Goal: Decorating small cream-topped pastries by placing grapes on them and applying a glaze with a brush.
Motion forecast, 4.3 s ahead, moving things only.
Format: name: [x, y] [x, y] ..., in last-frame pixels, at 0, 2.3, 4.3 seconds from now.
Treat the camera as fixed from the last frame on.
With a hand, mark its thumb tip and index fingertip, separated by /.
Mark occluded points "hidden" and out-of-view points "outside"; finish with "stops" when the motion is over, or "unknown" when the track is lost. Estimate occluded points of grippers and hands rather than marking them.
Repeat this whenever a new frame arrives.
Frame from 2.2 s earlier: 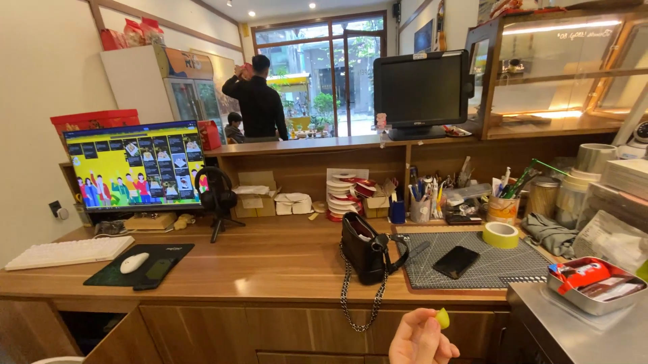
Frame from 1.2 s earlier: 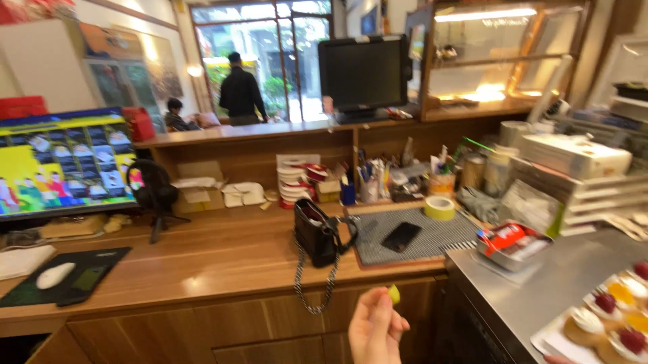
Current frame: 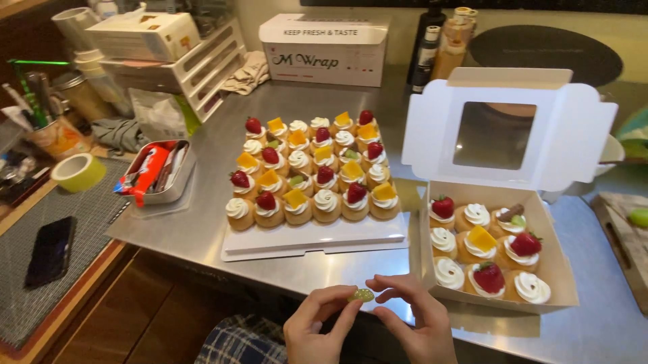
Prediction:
left hand: [360, 301]/[355, 294] [269, 335]/[257, 311] [364, 271]/[355, 240]
right hand: [377, 308]/[377, 278] [371, 323]/[382, 279] [621, 134]/[618, 143]

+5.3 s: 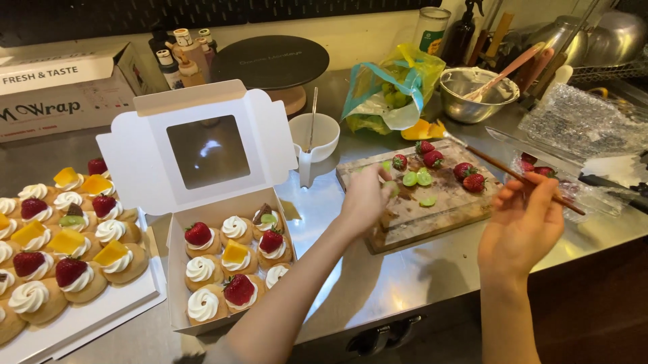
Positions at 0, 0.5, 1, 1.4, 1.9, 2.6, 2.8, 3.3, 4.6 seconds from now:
green grape half: [390, 188] [234, 274] [197, 308] [250, 286] [270, 279] [283, 273] [287, 271] [311, 253] [152, 320]
wooden-handled glaze brush: [511, 173] outside outside outside outside [363, 360] [356, 337] [361, 303] hidden
left hand: [384, 189]/[385, 185] [210, 298]/[224, 261] [182, 346]/[176, 301] [255, 317]/[236, 282] [279, 306]/[256, 278] [289, 300]/[271, 266] [290, 296]/[275, 262] [312, 270]/[305, 247] outside/[126, 318]
right hand: [551, 180]/[526, 179] [431, 276]/[402, 268] [297, 313]/[271, 273] [300, 295]/[271, 278] [321, 289]/[291, 260] [320, 278]/[301, 257] [325, 276]/[303, 260] [343, 259]/[325, 234] [282, 319]/[272, 304]

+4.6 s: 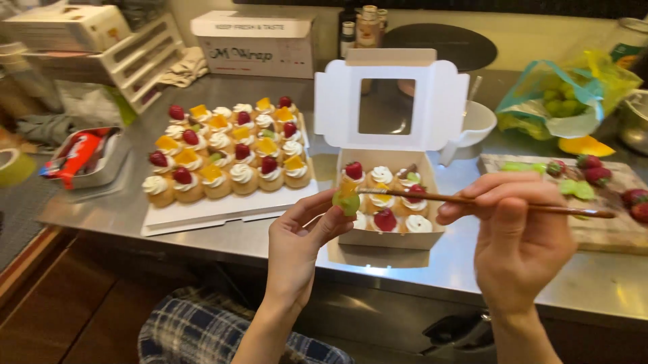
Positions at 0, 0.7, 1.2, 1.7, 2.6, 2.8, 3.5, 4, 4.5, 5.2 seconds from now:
green grape half: [346, 202] outside outside [51, 310] [344, 178] [372, 159] [364, 184] [363, 181] [361, 190] [359, 196]
wooden-handled glaze brush: [476, 202] [66, 313] [31, 282] [61, 267] [464, 199] [505, 204] [562, 217] [547, 222] [552, 226] [560, 230]
left hand: [338, 209]/[338, 192] outside outside unknown
right hand: [519, 196]/[492, 195] [77, 306]/[77, 307] [65, 261]/[56, 268] [129, 170]/[121, 176] [501, 200]/[475, 198] [546, 202]/[522, 208] [610, 240]/[588, 239] [584, 236]/[565, 238] [588, 241]/[569, 241] [597, 248]/[580, 248]

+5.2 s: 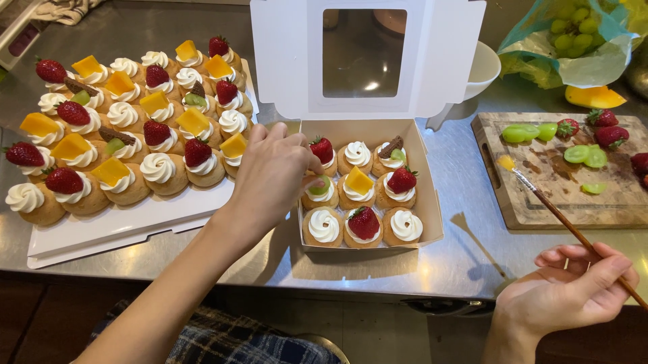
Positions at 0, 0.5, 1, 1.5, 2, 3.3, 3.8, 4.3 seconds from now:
green grape half: [576, 154] [576, 154] [577, 154] [531, 240] [314, 307] [263, 268] [370, 198] [415, 210]
wooden-handled glaze brush: [572, 229] outside outside outside outside outside [562, 292] [617, 224]
left hand: [323, 183]/[320, 169] [322, 189]/[322, 172] [314, 178]/[317, 141] [442, 263]/[448, 234] [307, 334]/[310, 291] [249, 295]/[251, 253] [364, 215]/[356, 189] [420, 213]/[413, 202]
right hand: [621, 259]/[594, 251] outside [562, 169]/[578, 135] [526, 268]/[557, 176] outside/[477, 233] outside/[404, 355] [589, 289]/[508, 264] outside/[614, 229]

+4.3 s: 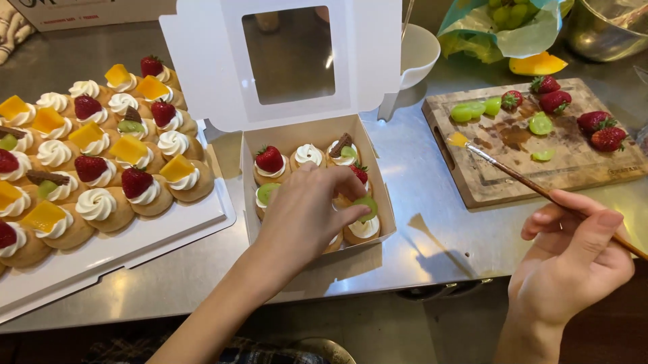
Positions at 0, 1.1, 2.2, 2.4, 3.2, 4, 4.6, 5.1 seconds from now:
green grape half: [364, 208] [214, 214] [364, 221] stops
wooden-handled glaze brush: [549, 195] [547, 179] [586, 187] [526, 72] [440, 57] stops
white windowed box of pastries: [316, 190] [316, 190] [316, 190] [316, 190] [316, 190] [284, 124] [284, 103] [284, 104]
left hand: [369, 211]/[362, 200] [212, 217]/[207, 201] [368, 221]/[362, 210] [371, 219]/[359, 185] [234, 299]/[285, 323] [253, 176]/[274, 213] [245, 203]/[274, 223] outside/[5, 346]
right hand: [615, 213]/[554, 197] [600, 223]/[571, 194] [621, 193]/[590, 183] [542, 65]/[521, 67] [375, 263]/[409, 197] [334, 169]/[352, 120] [324, 145]/[337, 92] [290, 178]/[304, 139]

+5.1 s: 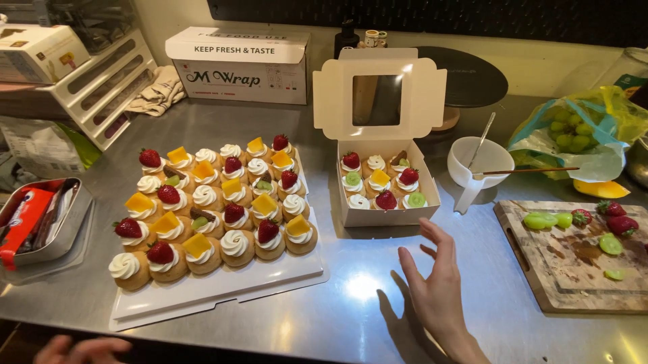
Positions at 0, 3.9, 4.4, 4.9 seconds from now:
wooden-handled glaze brush: [524, 172] [620, 191] [635, 303] [608, 274]
right hand: [400, 251]/[415, 221] outside outside outside/[631, 289]

